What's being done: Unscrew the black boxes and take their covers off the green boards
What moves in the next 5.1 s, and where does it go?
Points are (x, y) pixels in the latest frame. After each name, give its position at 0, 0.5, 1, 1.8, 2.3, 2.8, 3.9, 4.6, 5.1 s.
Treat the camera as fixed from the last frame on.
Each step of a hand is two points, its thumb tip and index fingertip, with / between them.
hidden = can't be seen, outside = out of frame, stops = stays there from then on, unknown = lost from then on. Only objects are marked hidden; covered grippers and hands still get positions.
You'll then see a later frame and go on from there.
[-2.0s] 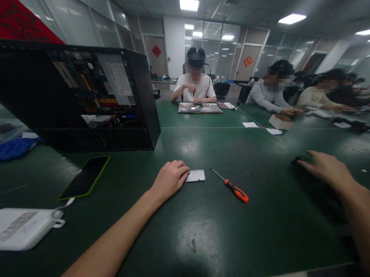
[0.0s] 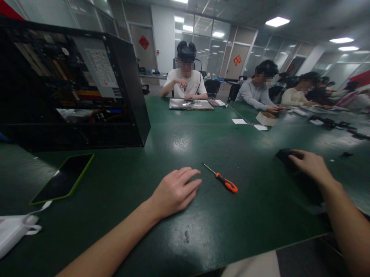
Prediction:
black box with green board: (313, 189) (313, 189) (313, 189) (313, 189) (313, 189) (313, 189) (315, 186) (205, 185) (199, 184)
flat black box cover: (314, 184) (314, 184) (314, 184) (314, 184) (314, 184) (314, 184) (316, 181) (205, 182) (199, 180)
left hand: (195, 188)/(201, 183) (196, 188)/(200, 184) (197, 189)/(201, 186) (199, 194)/(203, 191) (200, 195)/(204, 192) (200, 198)/(204, 195) (201, 198)/(204, 196) (198, 187)/(198, 167) (197, 190)/(200, 177)

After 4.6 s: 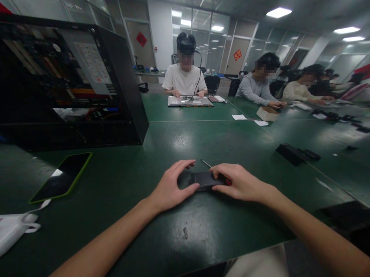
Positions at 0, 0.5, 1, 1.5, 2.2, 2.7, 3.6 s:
orange and black screwdriver: (223, 178) (223, 178) (223, 178) (219, 174) (234, 160) (230, 157) (209, 150)
left hand: (196, 184)/(196, 164) (196, 187)/(198, 174) (202, 188)/(201, 166) (207, 185)/(205, 174) (207, 185)/(203, 168) (207, 184)/(206, 173) (198, 189)/(200, 174)
right hand: (216, 188)/(217, 181) (221, 173)/(219, 165) unknown

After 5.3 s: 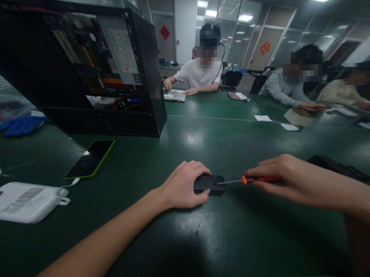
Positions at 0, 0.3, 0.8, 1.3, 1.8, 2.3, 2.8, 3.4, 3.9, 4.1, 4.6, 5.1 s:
orange and black screwdriver: hidden (265, 174) (260, 177) (255, 178) (250, 179) (251, 180) (255, 178) (256, 184) (254, 187) (249, 191) (243, 189) (233, 194)
black box with green board: (209, 185) (214, 186) (214, 186) (213, 186) (212, 186) (213, 186) (213, 186) (213, 186) (212, 185) (212, 185) (206, 183) (211, 178)
flat black box cover: (209, 182) (214, 183) (214, 184) (213, 183) (213, 183) (213, 184) (213, 184) (213, 184) (212, 183) (212, 183) (207, 180) (210, 175)
left hand: (208, 193)/(212, 178) (223, 195)/(222, 178) (223, 194)/(222, 179) (223, 194)/(222, 180) (223, 194)/(222, 180) (224, 194)/(222, 180) (223, 194)/(221, 180) (223, 193)/(221, 179) (223, 193)/(221, 179) (222, 193)/(221, 179) (213, 191)/(212, 176) (210, 184)/(210, 170)

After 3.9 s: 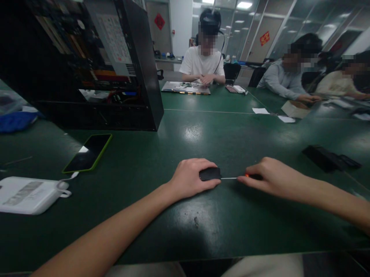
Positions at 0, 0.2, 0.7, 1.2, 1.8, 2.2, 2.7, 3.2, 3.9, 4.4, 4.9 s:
orange and black screwdriver: (249, 176) (244, 180) (239, 178) (229, 182) (230, 194) (232, 199) (219, 193) (217, 192) (215, 185) (214, 185) (210, 181)
black box with green board: (209, 175) (209, 176) (204, 174) (208, 169) (209, 168) (209, 167) (209, 168) (209, 169) (207, 166) (208, 166) (210, 168)
flat black box cover: (209, 173) (209, 173) (204, 170) (207, 166) (208, 164) (208, 164) (208, 165) (209, 165) (207, 162) (207, 162) (210, 165)
left hand: (219, 182)/(218, 169) (219, 182)/(218, 169) (209, 180)/(209, 167) (207, 175)/(207, 162) (205, 174)/(206, 161) (206, 173)/(206, 161) (205, 175)/(206, 162) (205, 177)/(206, 161) (204, 173)/(205, 160) (204, 172)/(204, 159) (205, 175)/(208, 160)
right hand: (239, 178)/(252, 184) (233, 183)/(244, 189) (237, 182)/(231, 173) (227, 186)/(223, 176) (229, 201)/(227, 186) (232, 207)/(228, 194) (220, 200)/(216, 188) (215, 200)/(213, 182) (214, 193)/(211, 181) (214, 194)/(211, 179) (211, 186)/(206, 176)

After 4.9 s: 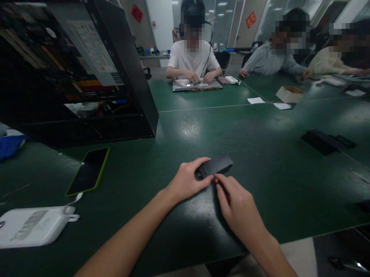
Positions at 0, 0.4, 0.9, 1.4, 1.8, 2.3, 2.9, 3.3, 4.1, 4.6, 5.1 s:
orange and black screwdriver: (217, 182) (216, 181) (241, 183) (233, 181) (233, 181) (236, 179) (233, 168) (234, 178) stops
black box with green board: (215, 168) (216, 168) (215, 169) (214, 170) (215, 172) (215, 171) (215, 171) (242, 169) (365, 177) stops
flat black box cover: (214, 165) (215, 166) (213, 169) (212, 171) (212, 171) (197, 155) (195, 161) (196, 161) (223, 182) (217, 188) (215, 178)
left hand: (211, 177)/(212, 161) (211, 179)/(212, 161) (212, 179)/(214, 163) (210, 178)/(213, 164) (211, 178)/(214, 164) (194, 152)/(195, 163) (191, 158)/(193, 155) (191, 157)/(192, 158) (215, 176)/(217, 172) (215, 174)/(218, 167) (214, 172)/(212, 170)
right hand: (219, 187)/(213, 177) (217, 186)/(212, 179) (239, 188)/(232, 183) (231, 185)/(222, 179) (235, 186)/(226, 181) (240, 183)/(232, 176) (231, 178)/(228, 162) (255, 179)/(250, 160) (279, 170)/(272, 152) (218, 184)/(209, 181) (225, 177)/(218, 171)

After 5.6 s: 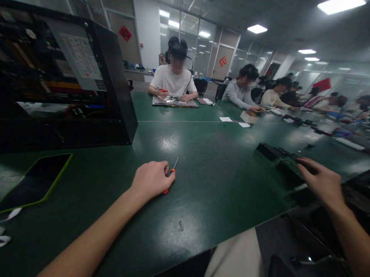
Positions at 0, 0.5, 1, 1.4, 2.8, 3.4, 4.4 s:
flat black box cover: (295, 164) (292, 169) (290, 168) (290, 168) (286, 166) stops
left hand: (173, 172)/(164, 178) (176, 174)/(168, 179) (176, 174)/(169, 179) (176, 175)/(169, 179) (175, 177)/(172, 181) (175, 178)/(172, 178) (179, 175)/(176, 175)
right hand: (297, 165)/(295, 161) (292, 169)/(289, 166) stops

